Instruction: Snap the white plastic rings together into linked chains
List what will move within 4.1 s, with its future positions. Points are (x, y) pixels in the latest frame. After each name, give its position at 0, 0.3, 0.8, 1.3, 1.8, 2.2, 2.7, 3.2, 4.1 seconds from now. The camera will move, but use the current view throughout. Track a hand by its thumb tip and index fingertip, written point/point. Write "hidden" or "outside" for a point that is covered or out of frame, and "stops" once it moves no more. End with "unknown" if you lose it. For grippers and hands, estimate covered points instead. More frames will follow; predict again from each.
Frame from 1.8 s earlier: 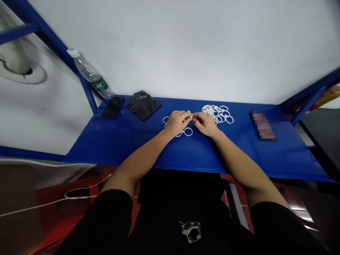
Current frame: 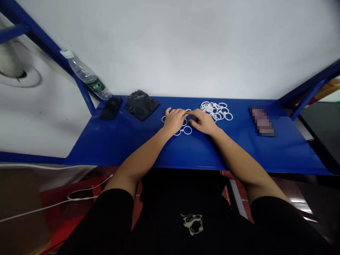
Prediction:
short white ring chain: (188, 112) (190, 116) (191, 117) (192, 118) (191, 120) (206, 107) (208, 107) hidden hidden
short white ring chain: hidden hidden hidden hidden hidden hidden (184, 122) (186, 115) (192, 117)
left hand: (184, 115)/(186, 115) (187, 114)/(190, 111) (189, 118)/(194, 117) (189, 120)/(197, 118) (185, 118)/(193, 119) (182, 115)/(186, 113) (180, 120)/(181, 119) (187, 115)/(188, 114) (191, 119)/(195, 119)
right hand: (190, 120)/(185, 114) (191, 118)/(192, 118) (192, 118)/(193, 119) (193, 119)/(192, 120) (190, 121)/(190, 123) (207, 106)/(205, 104) (211, 108)/(206, 104) (189, 119)/(189, 119) (193, 117)/(190, 117)

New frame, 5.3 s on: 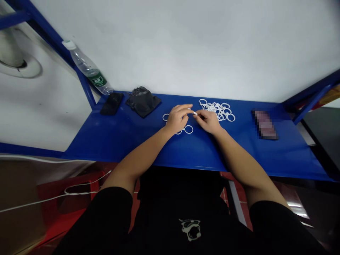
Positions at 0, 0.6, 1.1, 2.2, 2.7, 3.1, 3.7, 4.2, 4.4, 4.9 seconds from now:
short white ring chain: (193, 112) (209, 109) (215, 107) hidden hidden hidden hidden hidden hidden hidden
short white ring chain: hidden hidden (180, 122) (180, 122) (180, 118) (190, 116) (192, 117) (196, 117) (198, 112) (206, 109)
left hand: (185, 112)/(193, 113) (176, 115)/(178, 113) (178, 115)/(180, 114) (182, 115)/(184, 114) (182, 120)/(181, 116) (189, 117)/(188, 120) (190, 118)/(189, 123) (193, 120)/(194, 123) (188, 115)/(190, 110) (180, 116)/(182, 118)
right hand: (194, 115)/(193, 116) (210, 110)/(209, 107) (221, 105)/(216, 101) (192, 119)/(189, 117) (193, 119)/(189, 118) (192, 118)/(187, 114) (194, 118)/(188, 117) (197, 119)/(193, 119) (202, 114)/(200, 112) (203, 112)/(201, 108)

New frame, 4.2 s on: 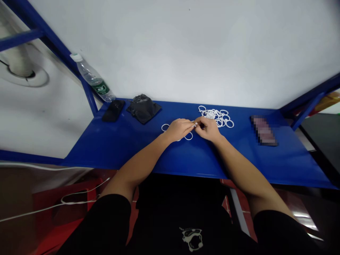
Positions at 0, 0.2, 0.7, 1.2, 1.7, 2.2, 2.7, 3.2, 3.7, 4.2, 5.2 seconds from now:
chain of three white rings: (188, 137) (188, 137) (188, 137) (188, 137) (188, 137) (188, 137) (188, 137) (188, 137) (178, 139) (188, 124) (192, 124)
short white ring chain: (195, 124) (197, 119) (205, 116) hidden hidden hidden hidden hidden hidden hidden hidden
short white ring chain: hidden hidden (182, 127) (192, 123) (193, 126) (193, 123) (193, 122) (193, 118) hidden hidden hidden
left hand: (192, 126)/(194, 129) (188, 121)/(189, 116) (180, 123)/(181, 124) (192, 125)/(190, 122) (191, 128)/(195, 123) (194, 124)/(194, 123) (193, 123)/(194, 121) (184, 119)/(190, 115) (187, 135)/(189, 131) (188, 122)/(190, 120) (193, 124)/(192, 120)
right hand: (196, 126)/(192, 125) (201, 121)/(199, 118) (203, 119)/(200, 115) (194, 123)/(193, 123) (195, 123)/(191, 123) (195, 122)/(192, 123) (193, 123)/(192, 125) (195, 122)/(192, 123) (199, 123)/(195, 121) (191, 124)/(190, 122) (192, 122)/(197, 124)

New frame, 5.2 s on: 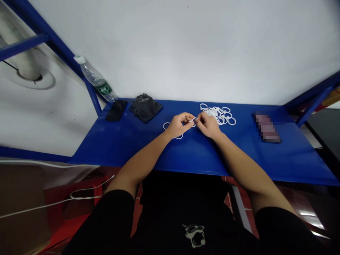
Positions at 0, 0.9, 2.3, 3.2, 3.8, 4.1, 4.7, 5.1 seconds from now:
chain of three white rings: (193, 122) (190, 123) (188, 125) (190, 128) (190, 127) (192, 123) stops
linked white plastic rings: (178, 136) (178, 136) (178, 136) (178, 136) (178, 136) (178, 136) (174, 130) (186, 129)
left hand: (194, 122)/(193, 118) (185, 120)/(190, 122) (186, 122)/(189, 118) (186, 122)/(191, 122) (188, 120)/(190, 121) (187, 120)/(188, 121) (175, 129)/(171, 124) (186, 127)/(181, 127)
right hand: (193, 119)/(198, 122) (191, 125)/(191, 125) (191, 127)/(185, 123) (190, 132)/(188, 130) (192, 130)/(189, 131) (194, 128)/(193, 130) stops

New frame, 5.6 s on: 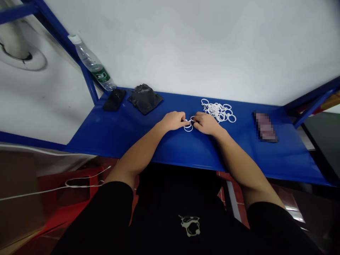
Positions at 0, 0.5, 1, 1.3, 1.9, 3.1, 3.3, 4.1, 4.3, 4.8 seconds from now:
chain of three white rings: (193, 119) (194, 118) (196, 112) (196, 112) (196, 112) hidden hidden hidden hidden hidden
linked white plastic rings: (188, 126) (189, 126) (190, 124) (190, 124) (192, 119) (195, 115) (197, 113) hidden hidden hidden
linked white plastic rings: hidden hidden hidden hidden hidden (189, 125) (189, 125) (192, 119) stops
left hand: (188, 123)/(183, 122) (188, 124)/(184, 122) (188, 121)/(185, 122) (188, 120)/(185, 122) (190, 116)/(189, 118) (192, 117)/(193, 118) (188, 113)/(192, 111) (189, 113)/(190, 115) (192, 115)/(192, 117) (193, 115)/(193, 116)
right hand: (194, 123)/(196, 127) (195, 122)/(195, 124) (192, 118)/(190, 114) (189, 122)/(187, 119) (194, 116)/(190, 116) (200, 114)/(192, 115) (202, 113)/(196, 108) (193, 117)/(189, 115) (195, 118)/(193, 119) (197, 118)/(193, 119)

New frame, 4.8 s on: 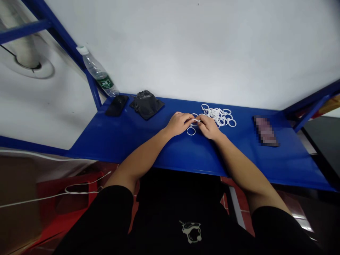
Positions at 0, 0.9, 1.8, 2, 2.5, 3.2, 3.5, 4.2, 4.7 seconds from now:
pile of white plastic rings: (219, 116) (219, 116) (219, 116) (219, 116) (211, 117) (199, 119) (197, 120) (193, 117) (193, 115)
linked white plastic rings: (194, 123) (192, 124) (194, 123) (194, 122) (192, 117) (189, 117) hidden hidden hidden
left hand: (193, 119)/(193, 121) (191, 128)/(189, 126) (194, 122)/(195, 124) (195, 122)/(195, 124) (187, 116)/(188, 117) (195, 130)/(191, 107) (195, 140)/(195, 112) (195, 134)/(193, 111) (194, 129)/(193, 111)
right hand: (197, 123)/(194, 123) (203, 118)/(197, 112) (197, 124)/(195, 125) (197, 123)/(197, 126) (215, 109)/(215, 101) (200, 116)/(200, 109) (196, 125)/(200, 104) (192, 128)/(196, 107) (194, 120)/(200, 107)

